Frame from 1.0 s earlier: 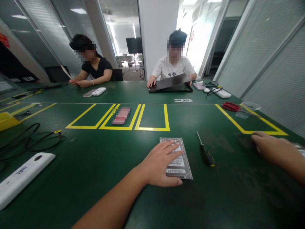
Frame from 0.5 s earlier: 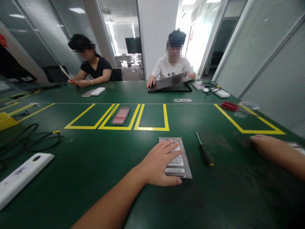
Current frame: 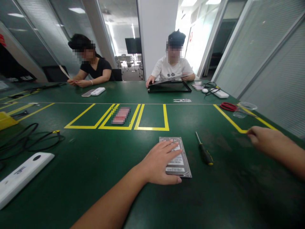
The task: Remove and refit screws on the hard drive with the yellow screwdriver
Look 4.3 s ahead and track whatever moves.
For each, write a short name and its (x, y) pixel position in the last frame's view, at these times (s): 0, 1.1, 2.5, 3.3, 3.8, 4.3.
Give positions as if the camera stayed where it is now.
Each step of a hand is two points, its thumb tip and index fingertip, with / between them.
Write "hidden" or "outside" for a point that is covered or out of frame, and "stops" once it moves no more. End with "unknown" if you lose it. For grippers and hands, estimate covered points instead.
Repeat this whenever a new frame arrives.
yellow and black screwdriver: (203, 151) (203, 151) (199, 137) (196, 137) stops
left hand: (182, 185)/(183, 150) (177, 156)/(178, 149) (166, 146)/(167, 145) (180, 151)/(183, 151) (159, 146)/(160, 144) (163, 156)/(163, 156)

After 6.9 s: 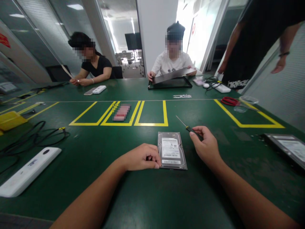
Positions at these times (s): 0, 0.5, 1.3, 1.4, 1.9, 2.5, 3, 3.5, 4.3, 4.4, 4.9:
yellow and black screwdriver: (190, 130) (189, 130) (189, 130) (189, 130) (189, 130) (198, 128) (188, 140) (164, 139) stops
right hand: (191, 132)/(193, 130) (191, 133)/(192, 130) (190, 133)/(192, 130) (190, 133)/(192, 131) (190, 133)/(192, 130) (197, 129)/(202, 123) (187, 137)/(184, 129) (158, 141)/(157, 137) (160, 145)/(158, 140) (159, 145)/(158, 140) (159, 146)/(155, 131)

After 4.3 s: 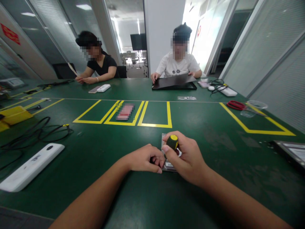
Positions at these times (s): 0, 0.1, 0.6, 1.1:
yellow and black screwdriver: (172, 144) (171, 144) (170, 144) (165, 148)
right hand: (166, 148)/(164, 142) (166, 148)/(164, 143) (165, 148)/(162, 132) (160, 149)/(165, 147)

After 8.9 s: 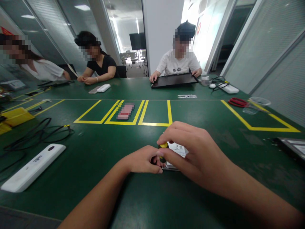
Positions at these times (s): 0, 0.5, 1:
right hand: (161, 150)/(160, 149) (165, 151)/(162, 154) (166, 151)/(162, 155)

